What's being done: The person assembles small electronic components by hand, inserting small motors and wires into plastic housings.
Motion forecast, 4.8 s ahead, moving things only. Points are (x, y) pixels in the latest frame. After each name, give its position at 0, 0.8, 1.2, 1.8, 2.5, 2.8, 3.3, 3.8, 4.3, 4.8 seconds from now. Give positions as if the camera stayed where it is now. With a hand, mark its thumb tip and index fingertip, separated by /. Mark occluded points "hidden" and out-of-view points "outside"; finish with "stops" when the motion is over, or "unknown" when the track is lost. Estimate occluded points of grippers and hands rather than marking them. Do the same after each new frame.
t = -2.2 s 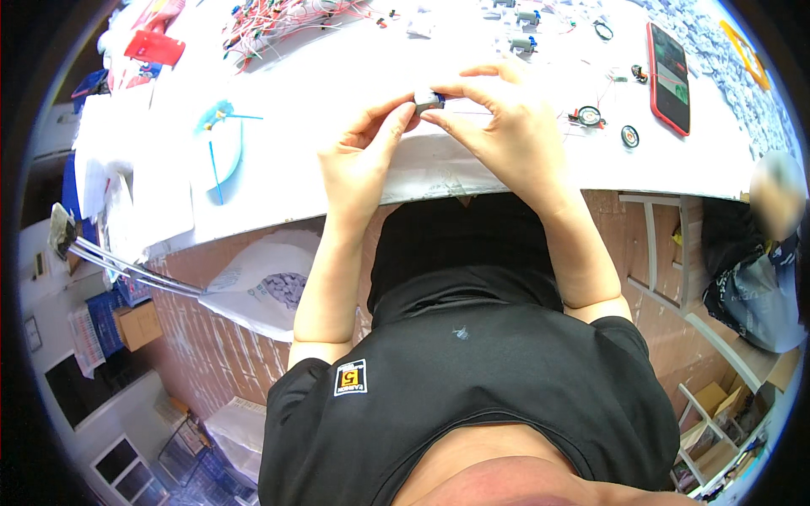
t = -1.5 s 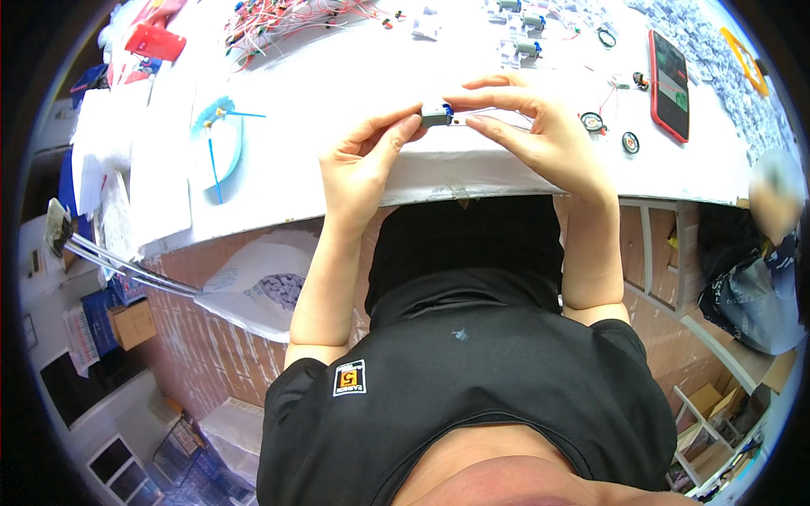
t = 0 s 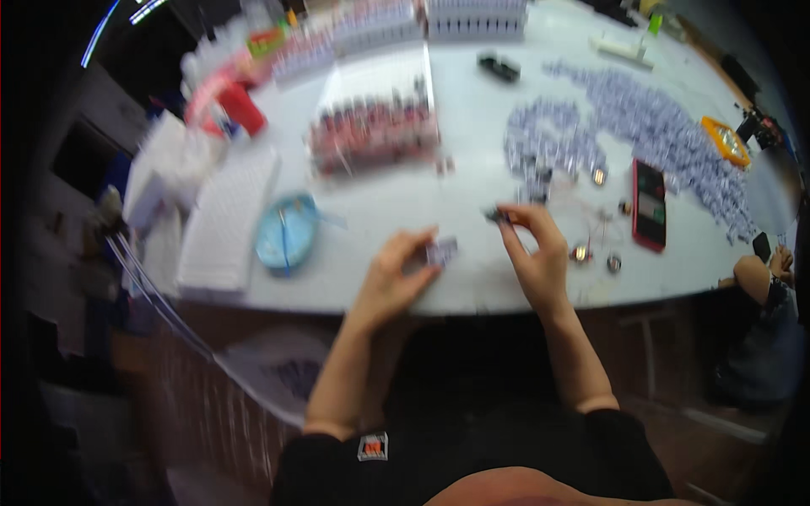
small grey motor with blue cap and wires: (496, 216) (457, 244) (452, 244) (451, 255) (533, 228) (567, 218) (561, 217) stops
pale lavender plastic housing: (440, 252) (442, 255) (442, 255) (440, 264) (520, 236) (553, 223) (548, 221) stops
left hand: (434, 268)/(435, 229) (437, 274)/(439, 229) (435, 274)/(439, 231) (437, 284)/(438, 245) (427, 265)/(427, 237) (425, 263)/(425, 238) (434, 261)/(435, 237) (433, 249)/(432, 222) (450, 62)/(451, 51) (476, 147)/(484, 137)
right hand: (504, 225)/(503, 206) (474, 251)/(467, 237) (467, 251)/(463, 243) (457, 265)/(461, 254) (541, 239)/(543, 230) (571, 225)/(571, 210) (575, 225)/(574, 210) (514, 265)/(511, 240) (504, 269)/(510, 253) (497, 271)/(506, 256)

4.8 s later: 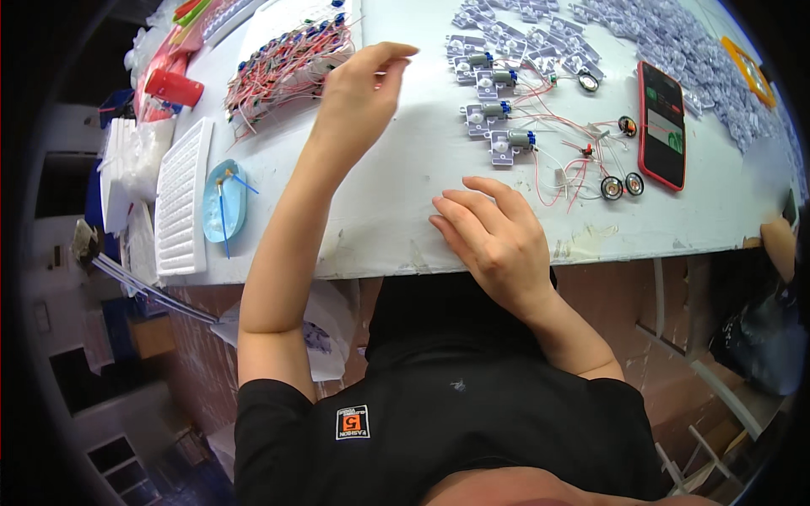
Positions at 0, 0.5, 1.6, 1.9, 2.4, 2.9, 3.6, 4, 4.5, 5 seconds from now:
pale lavender plastic housing: hidden (440, 51) (400, 128) stops
pale lavender plastic housing: hidden hidden (432, 51) (393, 81) stops
pale lavender plastic housing: hidden hidden hidden hidden (470, 14) (401, 43) stops
pale lavender plastic housing: hidden hidden hidden hidden hidden hidden (500, 43) (420, 21) stops
pale lavender plastic housing: hidden hidden hidden hidden hidden hidden hidden hidden (498, 52) (445, 38)
left hand: (400, 65)/(412, 51) (409, 64)/(441, 51) (404, 58)/(426, 47) (384, 49)/(407, 33) (447, 21)/(469, 10) (352, 16)/(351, 2) (475, 39)/(503, 23) (399, 24)/(421, 2) (473, 50)/(506, 49) outside

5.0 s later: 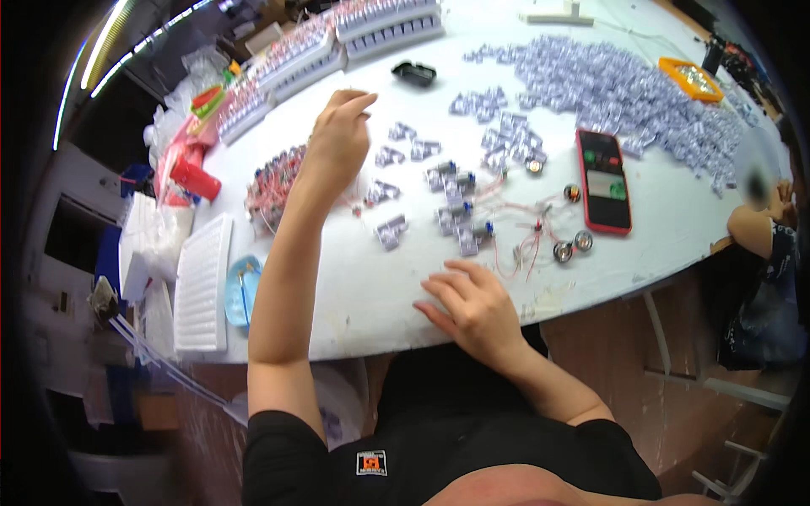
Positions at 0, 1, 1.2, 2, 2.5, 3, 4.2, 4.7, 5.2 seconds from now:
pale lavender plastic housing: (391, 230) (391, 230) (391, 230) (391, 230) (391, 230) (388, 238) (382, 250) stops
small grey motor with blue cap and wires: (336, 117) (336, 117) (336, 117) (336, 117) (336, 117) (336, 117) (336, 117) (338, 120) (250, 91)
left hand: (356, 112)/(373, 96) (348, 356)/(367, 352) (262, 468)/(271, 444) (361, 343)/(377, 337) (350, 338)/(365, 329) (336, 303)/(347, 283) (288, 136)/(296, 122) (339, 116)/(328, 121) (245, 78)/(252, 80)
right hand: (425, 303)/(430, 285) (455, 275)/(453, 262) (461, 269)/(460, 257) (433, 235)/(419, 184) (443, 184)/(443, 147) (399, 247)/(385, 232) (405, 269)/(377, 263) (402, 271)/(380, 262) (399, 277)/(375, 269)

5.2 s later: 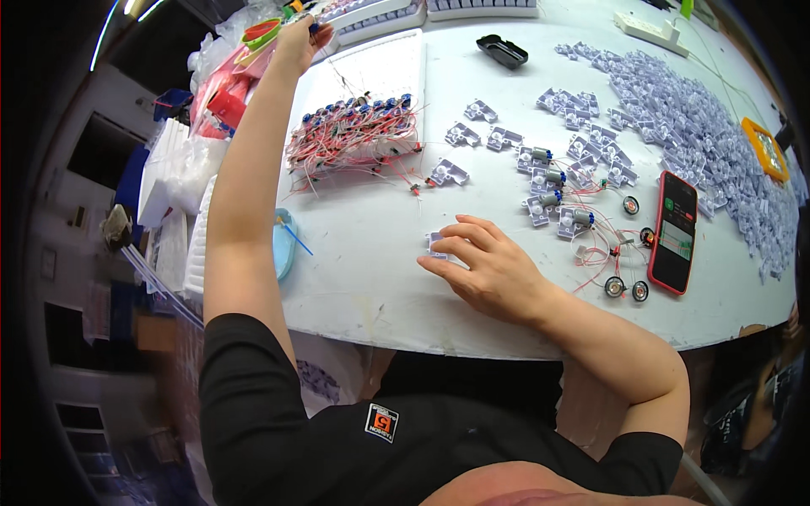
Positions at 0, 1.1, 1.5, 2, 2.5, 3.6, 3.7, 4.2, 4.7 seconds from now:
small grey motor with blue cap and wires: (315, 29) hidden hidden hidden hidden (463, 139) (469, 141) (480, 150) (486, 162)
left hand: (312, 14)/(318, 19) (367, 95)/(354, 95) (354, 67)/(341, 68) (319, 4)/(304, 18) (389, 35)/(391, 43) (461, 150)/(466, 134) (468, 153)/(470, 139) (459, 140)/(469, 143) (472, 178)/(483, 151)
right hand: (450, 273)/(426, 259) (456, 271)/(432, 261) (453, 271)/(430, 258) (455, 265)/(434, 254) (468, 205)/(481, 153) (504, 179)/(496, 159) (490, 184)/(494, 152) (476, 166)/(482, 144) (496, 178)/(480, 152)

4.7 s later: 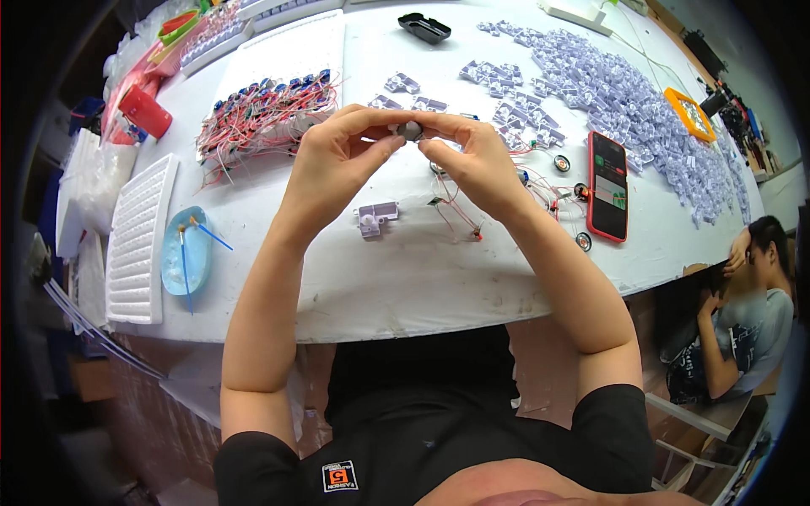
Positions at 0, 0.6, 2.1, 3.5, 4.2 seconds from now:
pale lavender plastic housing: hidden hidden (386, 158) (390, 148) (408, 143)
small grey motor with blue cap and wires: (410, 130) (405, 125) (397, 151) (407, 141) (423, 137)
left hand: (398, 145)/(408, 117) (389, 134)/(398, 107) (397, 167)/(388, 113) (394, 158)/(389, 136) (269, 70)/(267, 65)
right hand: (424, 144)/(404, 120) (414, 134)/(398, 117) (414, 156)/(407, 139) (468, 80)/(459, 73) (364, 274)/(384, 256)

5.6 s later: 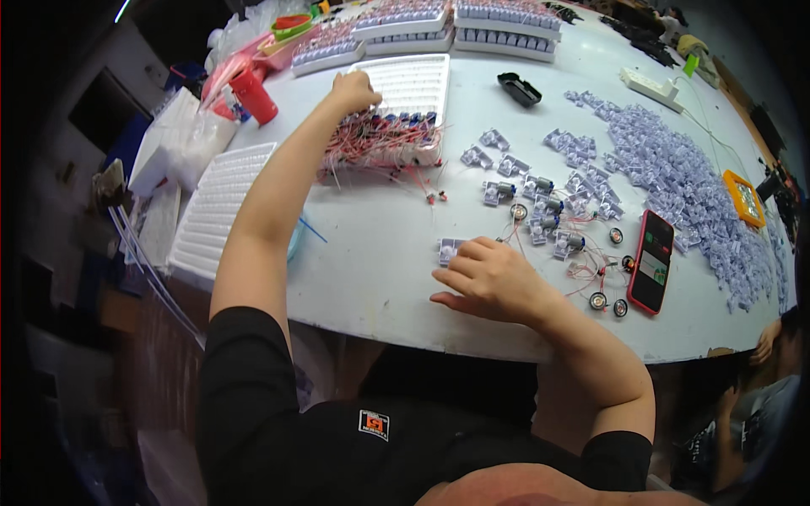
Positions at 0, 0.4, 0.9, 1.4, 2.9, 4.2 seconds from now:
small grey motor with blue cap and wires: (375, 106) (385, 93) (399, 101) (399, 101) (399, 101) (390, 103)
left hand: (378, 101)/(367, 101) (386, 91)/(376, 91) (376, 110)/(371, 101) (375, 119)/(375, 107) (362, 104)/(355, 108) (354, 36)/(358, 40)

